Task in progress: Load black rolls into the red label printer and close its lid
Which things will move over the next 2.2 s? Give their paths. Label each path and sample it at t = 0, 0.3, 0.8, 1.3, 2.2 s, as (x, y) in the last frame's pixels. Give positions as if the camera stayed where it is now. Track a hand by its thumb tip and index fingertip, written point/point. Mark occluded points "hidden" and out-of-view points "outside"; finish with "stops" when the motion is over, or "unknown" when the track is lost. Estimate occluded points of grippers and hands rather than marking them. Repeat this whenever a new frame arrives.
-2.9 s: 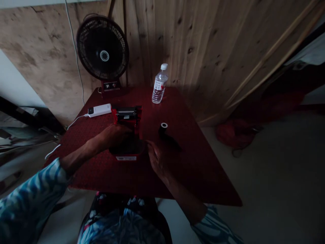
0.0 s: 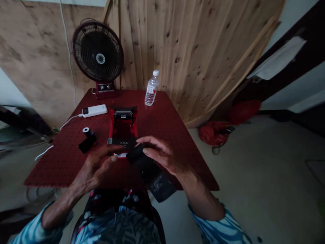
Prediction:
black roll with white core: (136, 154) (130, 162) (125, 163) (117, 136) (113, 142)
left hand: (115, 157)/(122, 150) (127, 164)/(131, 152) (121, 163)/(129, 158) (114, 149)/(115, 135) (111, 144)/(110, 133)
right hand: (143, 150)/(137, 143) (138, 156)/(131, 147) (137, 165)/(135, 167) (123, 127)/(118, 127) (151, 156)/(147, 150)

